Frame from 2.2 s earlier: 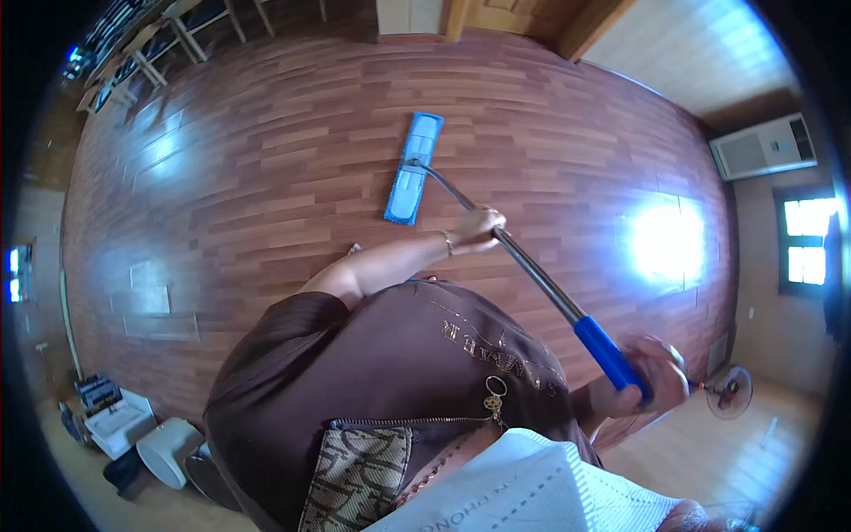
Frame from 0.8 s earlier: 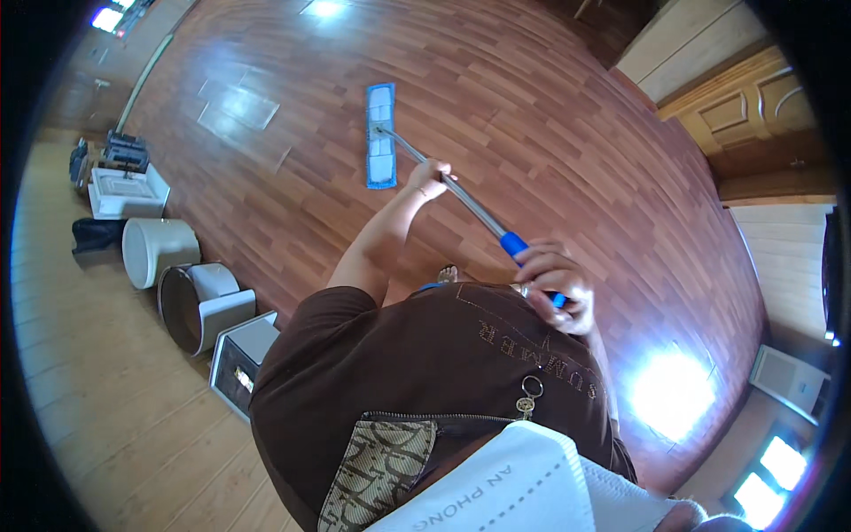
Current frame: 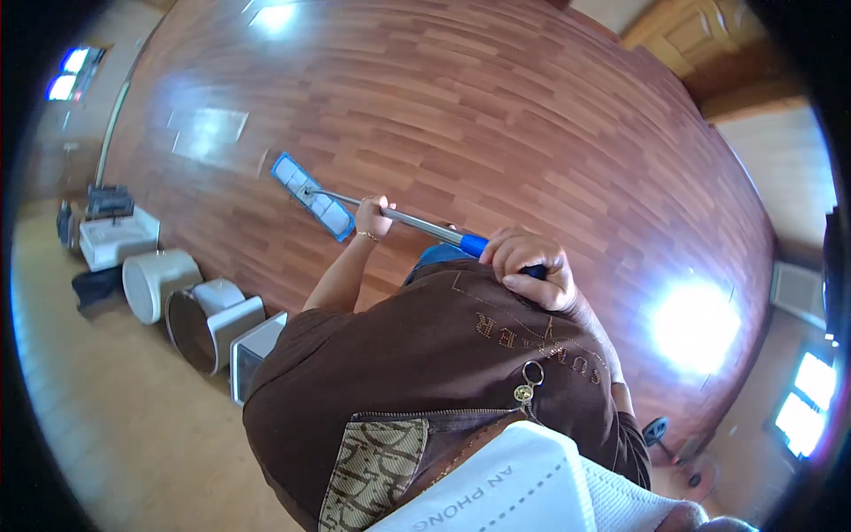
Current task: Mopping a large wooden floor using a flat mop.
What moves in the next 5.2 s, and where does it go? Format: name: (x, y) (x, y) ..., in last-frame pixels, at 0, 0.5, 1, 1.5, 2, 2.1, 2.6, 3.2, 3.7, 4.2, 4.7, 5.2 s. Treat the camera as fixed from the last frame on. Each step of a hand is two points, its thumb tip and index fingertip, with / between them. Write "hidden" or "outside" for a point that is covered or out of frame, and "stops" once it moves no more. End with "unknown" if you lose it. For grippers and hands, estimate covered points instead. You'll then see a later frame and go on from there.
blue flat mop with metal handle: (312, 194) (481, 162) (538, 259) (450, 242) (320, 242) (300, 253) (287, 322) (360, 370) (439, 355) (439, 329) (455, 341) (581, 342)
left hand: (395, 204)/(382, 210) (533, 240)/(518, 232) (560, 351)/(562, 345) (537, 326)/(534, 321) (422, 225)/(408, 234) (399, 223)/(387, 233) (378, 270)/(376, 278) (443, 298)/(438, 301) (498, 300)/(481, 299) (408, 466)/(380, 433) (380, 487)/(366, 492) (329, 432)/(329, 409)
right hand: (508, 282)/(517, 281) (598, 422)/(604, 417) outside outside (509, 445)/(496, 397) (481, 412)/(474, 385) (472, 419)/(475, 404) (531, 502)/(530, 478) (488, 510)/(488, 510) (418, 346)/(419, 334) (419, 304)/(420, 300) (467, 276)/(473, 273)

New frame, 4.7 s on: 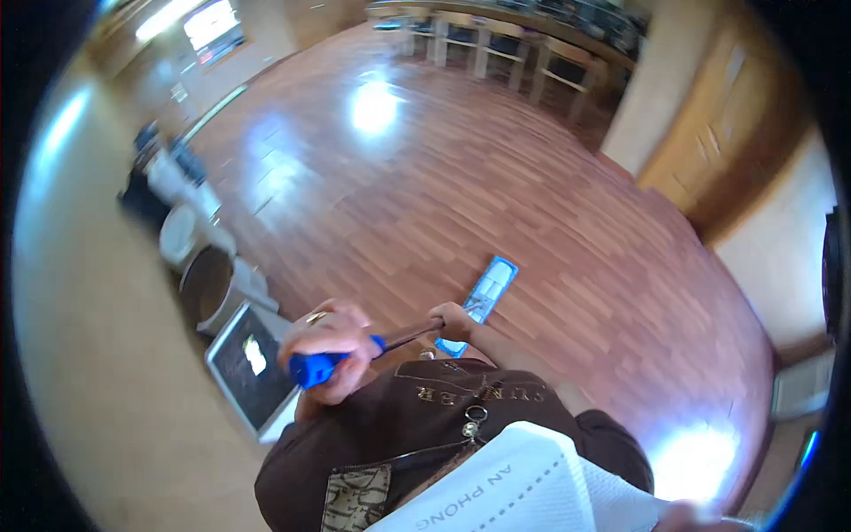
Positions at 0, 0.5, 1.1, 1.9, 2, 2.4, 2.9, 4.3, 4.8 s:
blue flat mop with metal handle: (476, 307) (592, 341) (542, 470) (544, 506) (561, 512) (622, 467) (615, 345) (610, 511) (596, 515)
left hand: (363, 356)/(345, 344) (396, 183)/(403, 179) (538, 283)/(549, 285) (571, 358)/(574, 378) (567, 393)/(572, 405) (575, 416)/(590, 416) (518, 420)/(556, 403) (658, 437)/(663, 440) (684, 421)/(682, 429)
right hand: (434, 329)/(437, 325) (486, 308)/(492, 307) (523, 395)/(521, 399) (529, 446)/(516, 454) (538, 455)/(530, 464) (564, 432)/(574, 427) (534, 341)/(538, 337) (581, 479)/(582, 481) (579, 470)/(574, 476)

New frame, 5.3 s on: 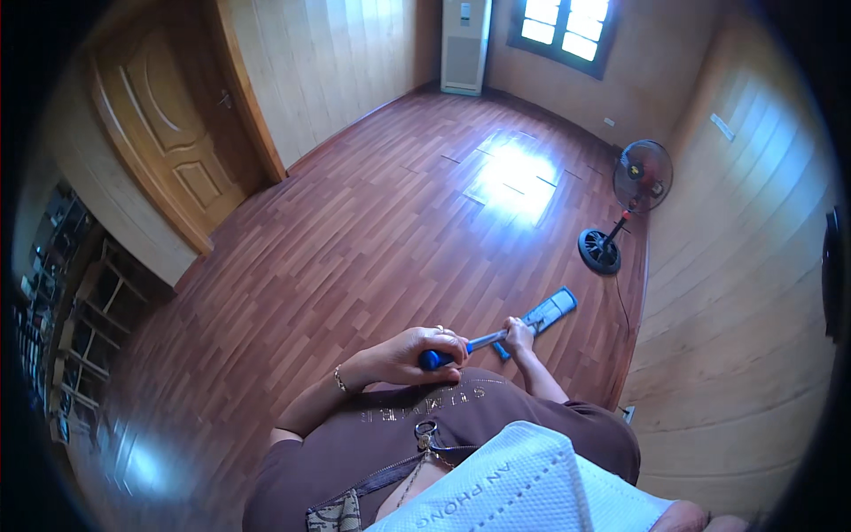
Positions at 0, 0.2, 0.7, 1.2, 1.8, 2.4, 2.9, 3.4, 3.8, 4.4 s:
blue flat mop with metal handle: (537, 321) (511, 288) (405, 311) (358, 377) (352, 391) (321, 479) outside outside (313, 450) (450, 296)
left hand: (459, 381)/(460, 365) (462, 362)/(459, 346) (519, 385)/(479, 384) (493, 321)/(475, 314) (446, 333)/(437, 337) (369, 391)/(367, 400) (353, 471)/(360, 481) (354, 456)/(356, 462) (371, 383)/(368, 394) (512, 330)/(508, 321)
right hand: (504, 331)/(504, 328) (485, 311)/(485, 307) (419, 339)/(416, 335) (462, 275)/(449, 273) (571, 320)/(554, 298) (479, 382)/(446, 369) (395, 448)/(371, 455) (389, 426)/(368, 423) (463, 392)/(451, 376) (589, 389)/(591, 368)

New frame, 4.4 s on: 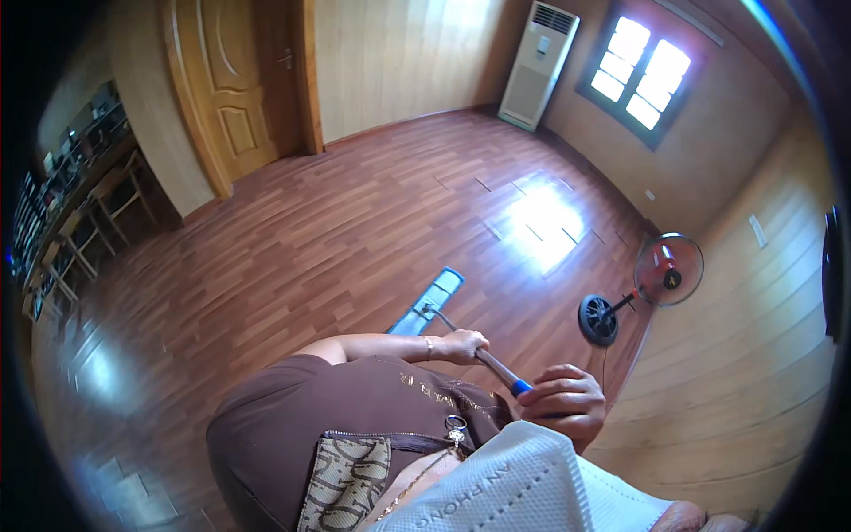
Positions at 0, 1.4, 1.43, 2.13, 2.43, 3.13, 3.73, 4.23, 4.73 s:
blue flat mop with metal handle: (427, 309) (239, 345) (233, 357) (267, 519) outside (259, 412) (320, 340) (248, 339) (185, 393)
left hand: (483, 362)/(482, 353) (314, 329)/(305, 335) (308, 334)/(299, 341) (292, 450)/(293, 457) (322, 447)/(316, 468) (335, 360)/(333, 365) (436, 341)/(433, 337) (346, 331)/(338, 329) (265, 373)/(256, 381)
right hand: (525, 447)/(534, 425) (344, 370)/(324, 332) (341, 374)/(317, 333) (323, 416)/(289, 405) (334, 411)/(310, 405) (441, 365)/(425, 348) (566, 399)/(546, 371) (381, 375)/(384, 364) (283, 423)/(273, 404)

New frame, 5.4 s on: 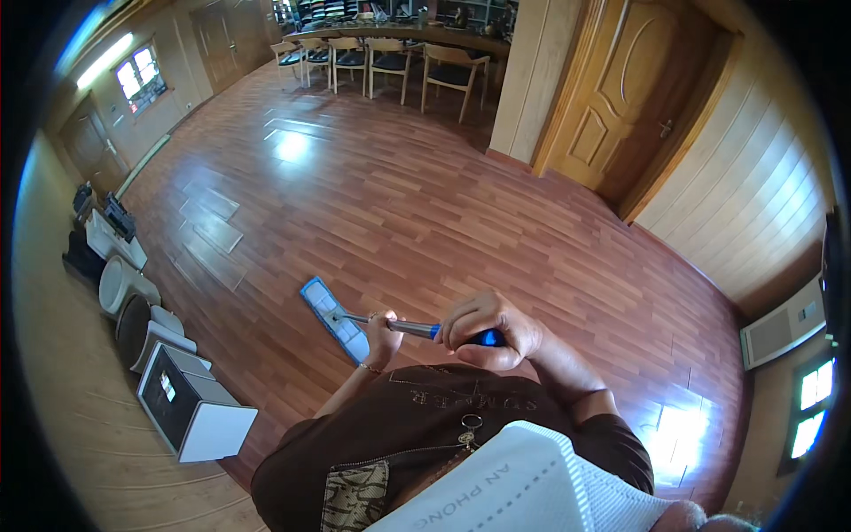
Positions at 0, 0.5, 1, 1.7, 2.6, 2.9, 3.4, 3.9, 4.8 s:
blue flat mop with metal handle: (336, 318) (423, 295) (438, 289) (496, 263) (623, 345) (614, 368) (585, 352) (525, 256) (414, 182)
left hand: (403, 320)/(392, 328) (410, 343)/(400, 334) (352, 455)/(295, 413) (424, 357)/(417, 350) (574, 316)/(571, 315) (576, 303)/(574, 303) (529, 255)/(525, 255) (463, 233)/(459, 231) (440, 210)/(424, 187)
right hand: (463, 355)/(461, 351) (401, 443)/(402, 395) (366, 386)/(367, 375) (421, 323)/(423, 320) (568, 340)/(572, 339) (569, 352)/(571, 353) (528, 346)/(535, 347) (488, 292)/(487, 286) (383, 264)/(393, 258)

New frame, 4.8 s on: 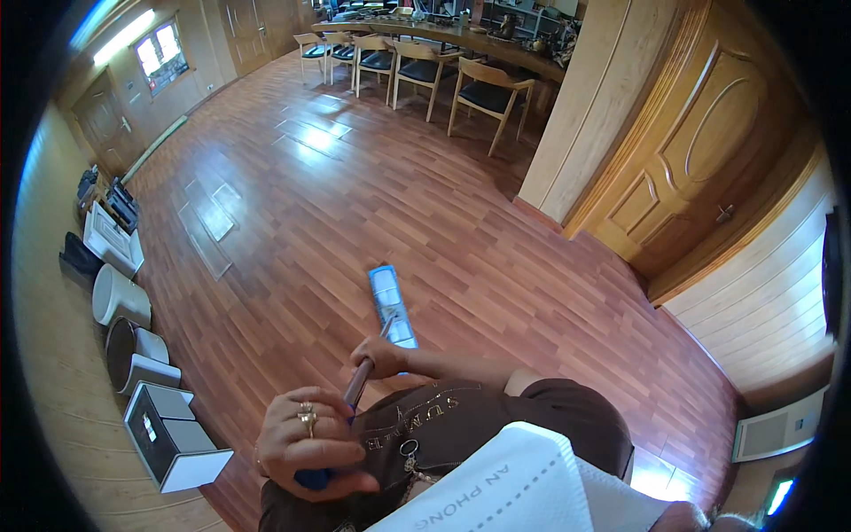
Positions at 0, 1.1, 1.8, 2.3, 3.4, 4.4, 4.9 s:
blue flat mop with metal handle: (392, 314) (554, 308) (565, 397) (514, 311) (326, 322) (460, 256) (493, 315)
left hand: (377, 480)/(358, 454) (493, 335)/(491, 328) (514, 333)/(512, 332) (455, 340)/(446, 336) (423, 419)/(408, 398) (382, 303)/(387, 288) (375, 281)/(384, 275)
right hand: (354, 375)/(368, 368) (500, 324)/(504, 320) (516, 375)/(520, 370) (465, 328)/(473, 328) (338, 383)/(330, 383) (431, 287)/(441, 291) (455, 326)/(459, 325)

